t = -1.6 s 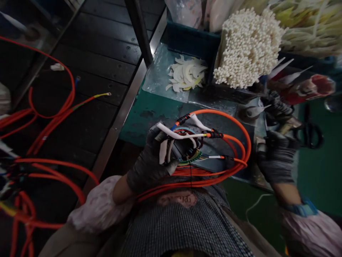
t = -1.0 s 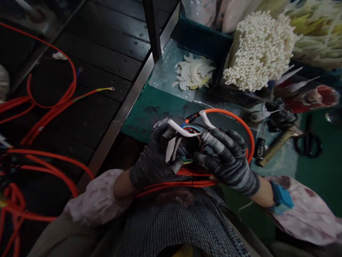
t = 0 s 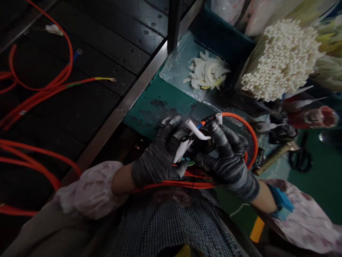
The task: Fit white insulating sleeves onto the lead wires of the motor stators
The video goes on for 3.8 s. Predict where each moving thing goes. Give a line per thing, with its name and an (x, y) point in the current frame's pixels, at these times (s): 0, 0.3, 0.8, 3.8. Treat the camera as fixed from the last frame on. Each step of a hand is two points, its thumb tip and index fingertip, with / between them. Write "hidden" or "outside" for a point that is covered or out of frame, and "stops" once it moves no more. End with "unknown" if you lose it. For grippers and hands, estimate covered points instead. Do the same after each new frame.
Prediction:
motor stator with white sleeves and orange cables: (197, 145) (192, 145) (193, 146) (208, 139)
left hand: (182, 160)/(194, 127) (197, 170)/(183, 129) (197, 167)/(189, 137) (203, 154)/(210, 125)
right hand: (198, 151)/(212, 126) (197, 151)/(201, 132) (198, 155)/(209, 141) (209, 140)/(209, 127)

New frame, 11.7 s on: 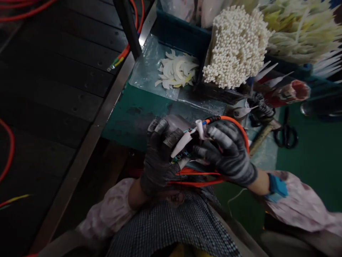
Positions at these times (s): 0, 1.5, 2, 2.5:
motor stator with white sleeves and orange cables: (187, 141) (176, 119) (168, 115) (170, 120)
left hand: (188, 153)/(181, 131) (178, 137)/(172, 102) (173, 137)/(173, 132) (179, 135)/(173, 132)
right hand: (205, 149)/(202, 149) (174, 128)/(180, 121) (180, 130)/(176, 119) (189, 136)/(181, 135)

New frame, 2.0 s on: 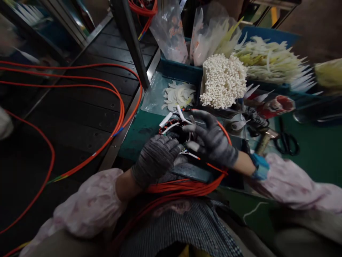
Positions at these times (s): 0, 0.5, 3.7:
motor stator with white sleeves and orange cables: (175, 133) (178, 136) (183, 129)
right hand: (186, 145)/(183, 136) (195, 150)/(188, 149) (201, 158)/(210, 155)

